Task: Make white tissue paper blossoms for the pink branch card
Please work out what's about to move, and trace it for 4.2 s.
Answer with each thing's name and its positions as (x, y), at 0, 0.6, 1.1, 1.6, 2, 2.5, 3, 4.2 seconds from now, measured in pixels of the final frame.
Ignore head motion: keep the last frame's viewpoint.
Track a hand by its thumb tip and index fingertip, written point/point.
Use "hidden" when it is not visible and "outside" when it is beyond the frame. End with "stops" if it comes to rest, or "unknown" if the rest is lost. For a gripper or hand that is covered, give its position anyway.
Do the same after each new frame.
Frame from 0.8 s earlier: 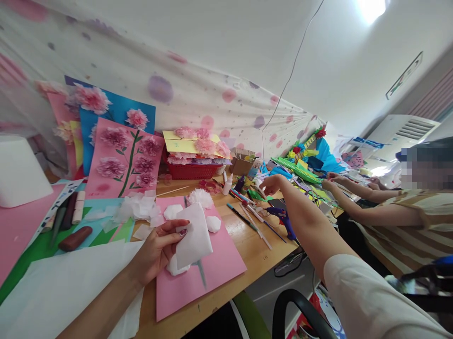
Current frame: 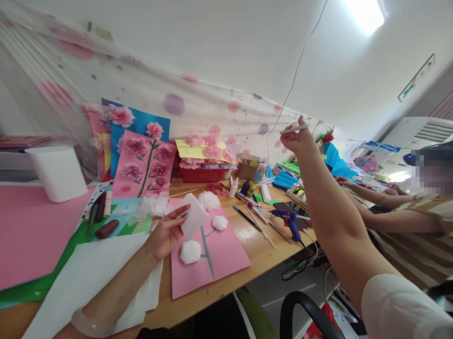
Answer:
folded white tissue paper: (194, 216) (186, 208) (190, 209) (193, 210) (197, 214) (195, 215) (196, 215) (184, 215)
scissors with pale gray handles: (292, 130) (226, 230) (223, 226) (225, 230) (227, 232) (225, 236) (222, 235) (205, 253)
left hand: (186, 218)/(188, 206) (178, 212)/(180, 198) (183, 213)/(184, 200) (191, 220)/(188, 209) (199, 227)/(197, 220) (197, 226)/(197, 215) (196, 222)/(187, 193) (172, 205)/(173, 216)
right hand: (293, 112)/(285, 122) (261, 219)/(214, 239) (252, 216)/(218, 234) (249, 221)/(219, 238) (245, 226)/(218, 243) (233, 232)/(219, 246) (230, 235)/(218, 248) (216, 256)/(194, 268)

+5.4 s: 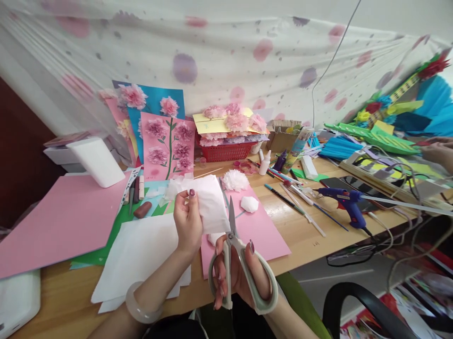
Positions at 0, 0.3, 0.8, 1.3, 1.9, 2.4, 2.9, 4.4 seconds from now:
folded white tissue paper: (210, 202) (209, 201) (210, 200) (204, 204) (205, 207) (208, 208) (214, 213) (220, 218)
scissors with pale gray handles: (233, 239) (235, 237) (233, 244) (222, 247) (220, 240) (224, 239) (229, 235) hidden
left hand: (194, 191)/(194, 198) (195, 190)/(193, 195) (202, 187)/(203, 190) (193, 189)/(197, 196) (196, 192)/(195, 202) (194, 191)/(193, 202) (201, 195)/(199, 204) (209, 200)/(207, 208)
right hand: (249, 239)/(218, 249) (246, 237)/(221, 252) (232, 255)/(221, 260) (233, 260)/(211, 262) (228, 248)/(212, 222) (232, 245)/(218, 230) (239, 240)/(220, 223) unknown

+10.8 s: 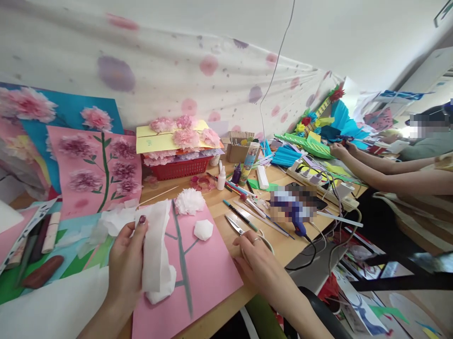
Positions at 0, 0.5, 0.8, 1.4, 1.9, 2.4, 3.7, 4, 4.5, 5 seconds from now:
folded white tissue paper: (155, 246) (155, 255) (156, 257) (159, 264) (178, 254) (182, 253) (182, 240) (179, 239) (165, 229) (158, 223)
scissors with pale gray handles: (242, 235) (245, 236) (245, 237) (240, 244) (240, 244) (240, 244) (240, 244) (240, 244) (241, 236) (241, 277)
left hand: (151, 219)/(145, 231) (153, 228)/(145, 240) (152, 228)/(146, 239) (149, 235)/(149, 242) (170, 250)/(171, 236) (158, 233)/(174, 233) (177, 246)/(179, 254) (177, 248)/(175, 256) (159, 240)/(153, 242) (157, 234)/(152, 232)
right hand: (242, 255)/(234, 250) (259, 256)/(253, 249) (260, 251)/(253, 248) (189, 265)/(182, 251) (186, 256)/(180, 248) (201, 245)/(193, 238) (207, 242)/(203, 223) (181, 256)/(189, 263) (255, 250)/(252, 242) (261, 298)/(258, 293)

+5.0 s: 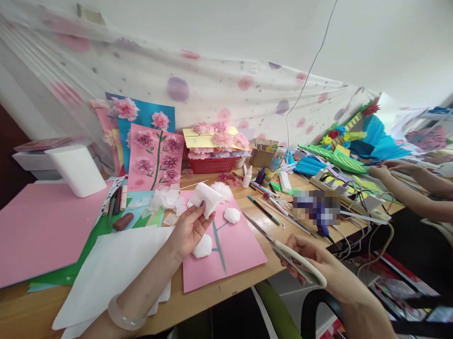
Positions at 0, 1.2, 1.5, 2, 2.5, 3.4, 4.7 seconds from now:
folded white tissue paper: (206, 199) (221, 208) (222, 207) (221, 207) (228, 213) (231, 218) (223, 213)
scissors with pale gray handles: (273, 243) (251, 231) (252, 231) (247, 232) (252, 235) (254, 233) (271, 227)
left hand: (204, 207)/(203, 203) (217, 213)/(218, 210) (218, 212)/(219, 205) (216, 210)/(219, 201) (223, 217)/(227, 209) (227, 224)/(230, 213) (218, 215)/(221, 206)
right hand: (291, 258)/(286, 261) (275, 228)/(241, 243) (275, 232)/(246, 245) (259, 235)/(238, 248) (272, 233)/(240, 245) (271, 229)/(247, 264) (278, 234)/(275, 231)

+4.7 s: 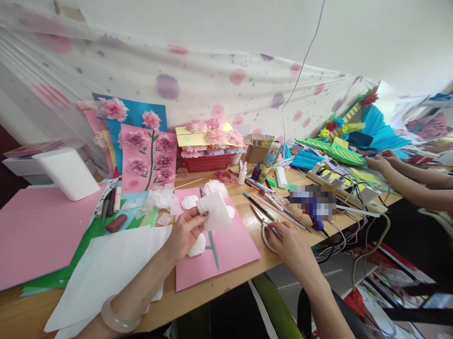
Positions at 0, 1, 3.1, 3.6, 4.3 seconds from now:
folded white tissue paper: (213, 211) (223, 225) (220, 219) (225, 230) (223, 227)
left hand: (208, 213)/(212, 204) (220, 224)/(221, 218) (214, 215)/(211, 216) (218, 224)/(220, 222) (214, 216)/(212, 215)
right hand: (271, 230)/(268, 226) (238, 225)/(232, 226) (262, 221)/(255, 215) (235, 229)/(228, 226) (234, 231)/(229, 235)

